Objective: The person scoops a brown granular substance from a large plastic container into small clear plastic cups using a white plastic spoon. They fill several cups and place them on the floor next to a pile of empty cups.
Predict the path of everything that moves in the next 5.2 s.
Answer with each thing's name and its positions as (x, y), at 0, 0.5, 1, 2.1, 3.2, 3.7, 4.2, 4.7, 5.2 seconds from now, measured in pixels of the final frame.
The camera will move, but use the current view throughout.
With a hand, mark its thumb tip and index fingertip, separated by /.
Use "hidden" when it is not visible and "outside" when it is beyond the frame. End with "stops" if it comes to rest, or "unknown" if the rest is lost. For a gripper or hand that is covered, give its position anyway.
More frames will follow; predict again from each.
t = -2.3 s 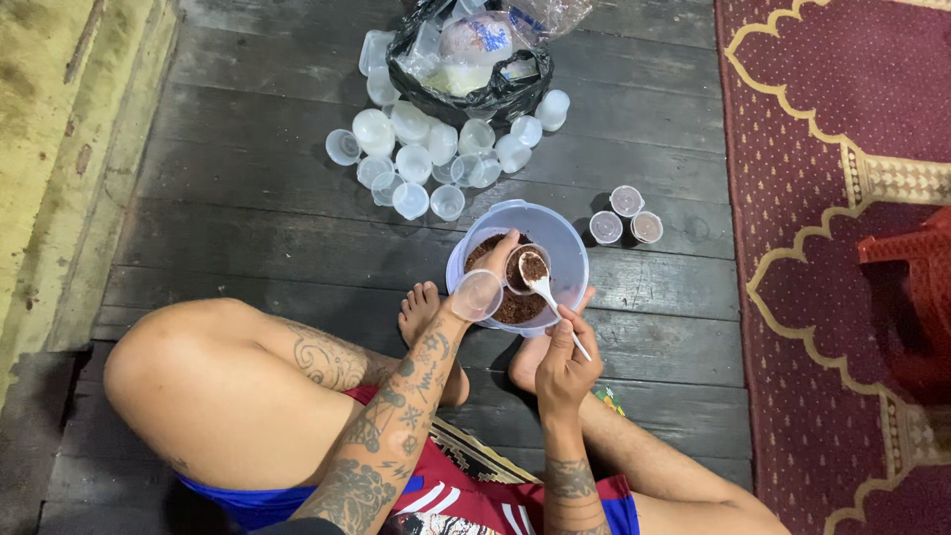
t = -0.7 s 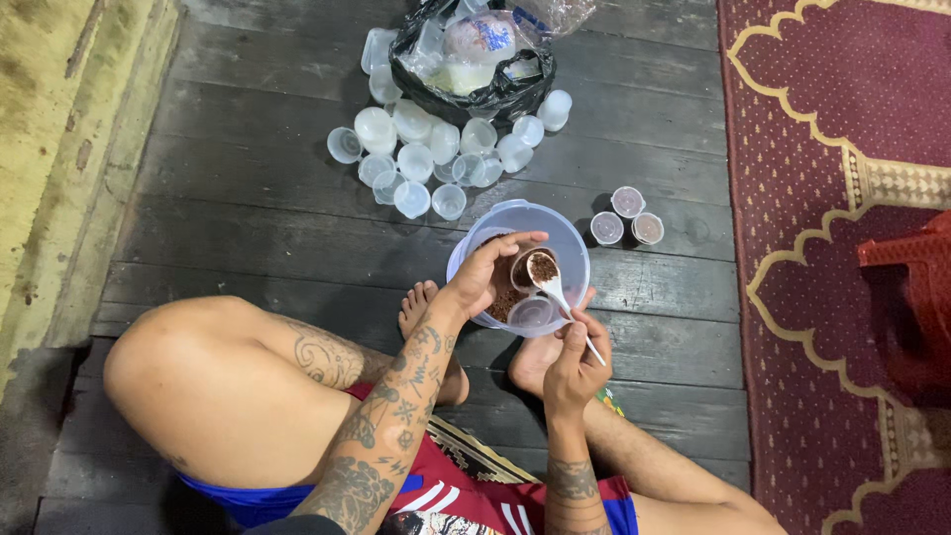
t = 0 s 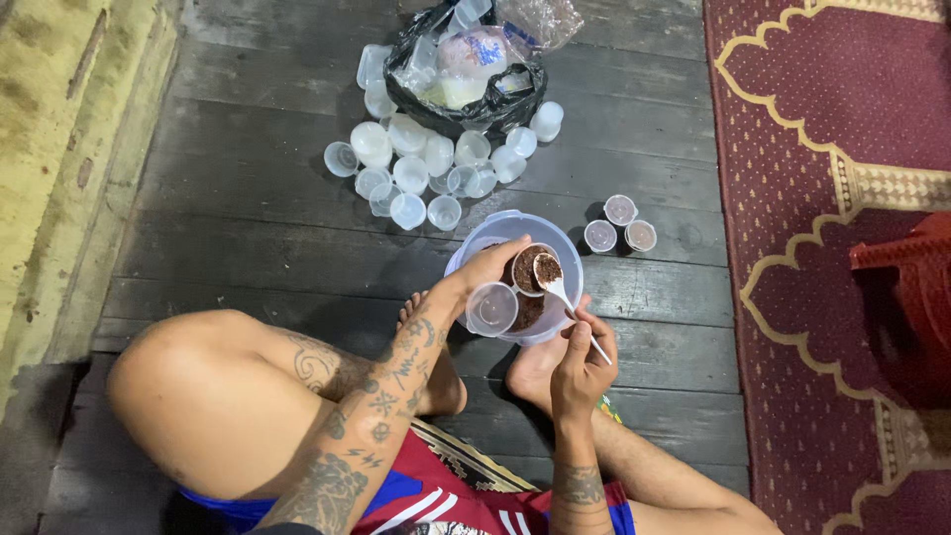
small clear plastic cup with hinged lid: (533, 270) (528, 258) (529, 265) (517, 262) (512, 274) (515, 273) stops
white plastic spoon: (571, 306) (568, 290) (569, 287) (554, 296) stops
left hand: (529, 248)/(545, 252) (519, 231)/(545, 234) (509, 251)/(543, 240) (513, 236)/(529, 254) (510, 244)/(516, 262) (512, 245)/(510, 272) (509, 240)/(512, 264) stops
right hand: (586, 332)/(580, 321) (587, 314)/(580, 304) (584, 308)/(578, 301) (568, 319)/(565, 310) (571, 323)/(564, 314) (571, 327)/(566, 320) (564, 325)/(559, 318) stops

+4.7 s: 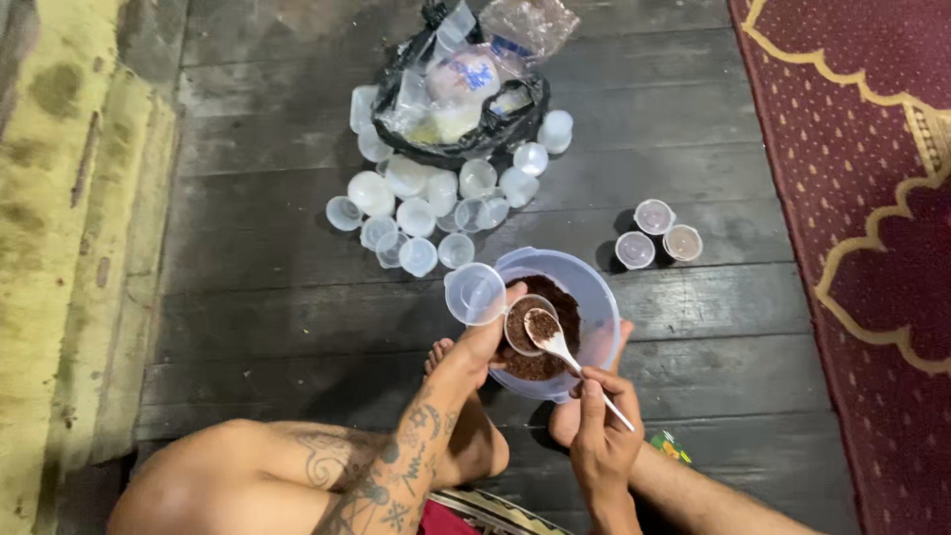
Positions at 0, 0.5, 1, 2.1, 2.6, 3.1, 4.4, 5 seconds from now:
left hand: (523, 294)/(530, 314) (522, 288)/(523, 313) (524, 290)/(527, 307) (522, 301)/(560, 304) (522, 316)/(556, 302) (520, 311)/(556, 304) (517, 302)/(551, 301) (525, 303)/(555, 304)

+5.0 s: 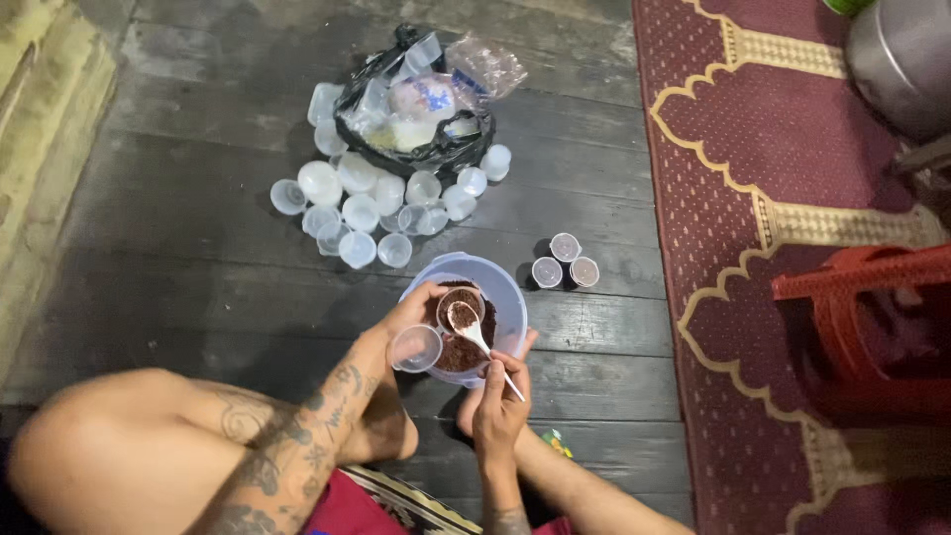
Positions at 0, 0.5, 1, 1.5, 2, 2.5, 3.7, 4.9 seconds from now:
small clear plastic cup with hinged lid: (461, 311) (455, 315) (455, 318) (455, 314) (468, 316) (467, 311) (463, 305) (514, 271)
white plastic spoon: (484, 346) (485, 351) (478, 341) (486, 348) (491, 347) (505, 342) (507, 341) (572, 285)
left hand: (450, 296)/(476, 301) (447, 295)/(476, 306) (454, 289)/(466, 301) (453, 289)/(467, 297) (461, 287)/(474, 298) (448, 310)/(470, 292) (468, 333)/(469, 290) (509, 314)/(520, 251)
right hand: (500, 371)/(494, 363) (500, 374)/(490, 369) (494, 330)/(528, 328) (501, 371)/(493, 363) (508, 368)/(502, 363) (524, 360)/(515, 354) (524, 357)/(513, 353) (598, 297)/(580, 296)

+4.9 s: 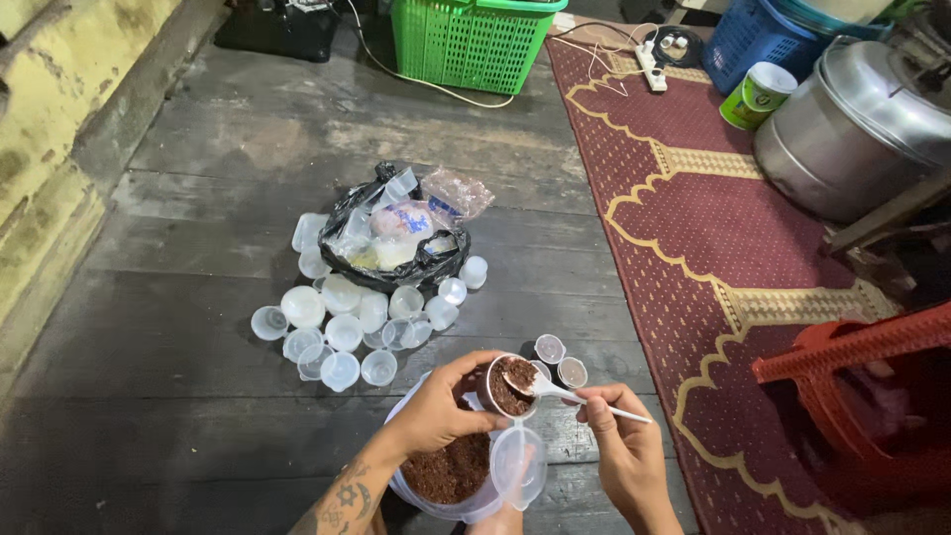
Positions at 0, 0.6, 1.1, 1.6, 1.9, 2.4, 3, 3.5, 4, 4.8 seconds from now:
small clear plastic cup with hinged lid: (510, 386) (498, 371) (491, 379) (475, 406) (471, 411) (473, 415) (467, 420) stops
white plastic spoon: (568, 395) (562, 394) (535, 413) (514, 438) (509, 448) (516, 453) (501, 456) (497, 457) stops
left hand: (510, 434)/(513, 365) (482, 404)/(496, 358) (456, 370)/(493, 366) (450, 397)/(477, 404) (449, 397)/(479, 396) (455, 399)/(483, 401) (450, 396)/(467, 410) (453, 395)/(470, 408) (457, 396)/(475, 408) (452, 397)/(492, 414)
right hand: (596, 406)/(577, 406) (588, 409)/(570, 408) (553, 439)/(545, 431) (529, 453)/(517, 449) (522, 465)/(517, 456) (531, 475)/(526, 467) (519, 479)/(517, 473) (513, 479)/(508, 470) (512, 478)/(506, 470) (507, 480)/(500, 471)

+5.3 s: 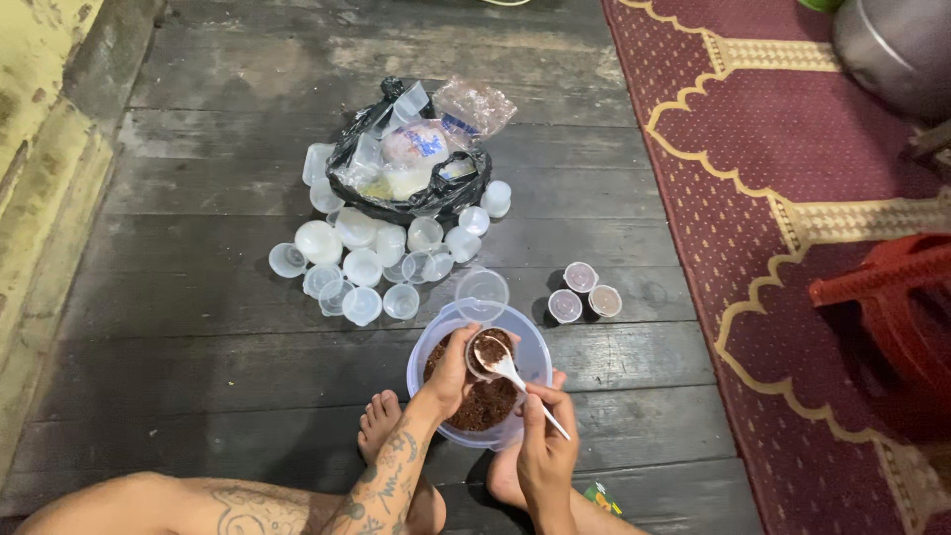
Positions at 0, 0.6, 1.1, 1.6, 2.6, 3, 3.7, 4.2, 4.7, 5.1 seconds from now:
small clear plastic cup with hinged lid: (489, 354) (497, 350) (496, 347) (495, 349) (494, 352) (494, 351) (494, 350) (494, 351) (499, 349) (489, 324)
white plastic spoon: (520, 383) (526, 389) (526, 385) (531, 386) (523, 386) (524, 384) (526, 386) (526, 386) (529, 384) (561, 371)
left hand: (477, 331)/(516, 349) (478, 330)/(502, 347) (477, 329)/(496, 369) (477, 329)/(499, 355) (478, 329)/(494, 349) (479, 329)/(495, 348) (478, 330)/(491, 344) (477, 330)/(491, 348) (480, 333)/(500, 344) (472, 327)/(494, 318)
right hand: (538, 406)/(528, 397) (539, 415)/(536, 402) (536, 419)/(528, 402) (541, 420)/(535, 401) (534, 415)/(526, 399) (535, 415)/(527, 397) (537, 414)/(527, 400) (536, 415)/(528, 399) (544, 410)/(535, 395) (577, 394)/(576, 385)

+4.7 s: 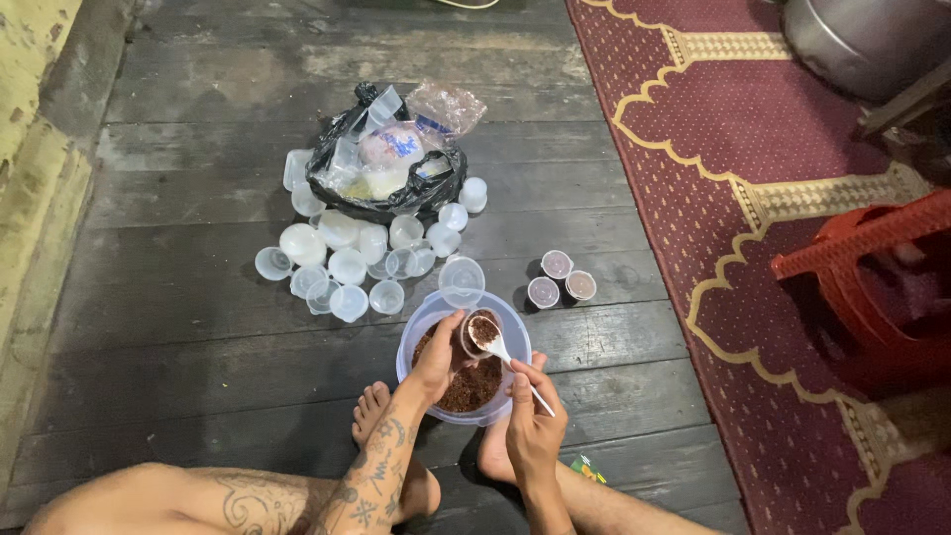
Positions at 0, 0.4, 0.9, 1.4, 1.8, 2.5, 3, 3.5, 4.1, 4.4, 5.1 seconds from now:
small clear plastic cup with hinged lid: (480, 333) (468, 309) (450, 310) (453, 313) (448, 310) (460, 327) (480, 341) stops
white plastic spoon: (508, 361) (537, 347) (513, 355) (496, 360) (492, 362) (544, 336) (521, 346) stops
left hand: (461, 319)/(481, 329) (452, 311)/(474, 304) (458, 352)/(453, 293) (458, 357)/(451, 297) (455, 350)/(452, 293) (461, 366)/(469, 308) (479, 382)/(491, 328) stops
right hand: (523, 384)/(515, 371) (552, 368)/(552, 360) (475, 375)/(480, 383) (478, 377)/(484, 383) (492, 369)/(486, 364) (559, 350)/(559, 342) (534, 362)/(534, 351) (534, 365)/(534, 355) (528, 368)/(529, 362) stops

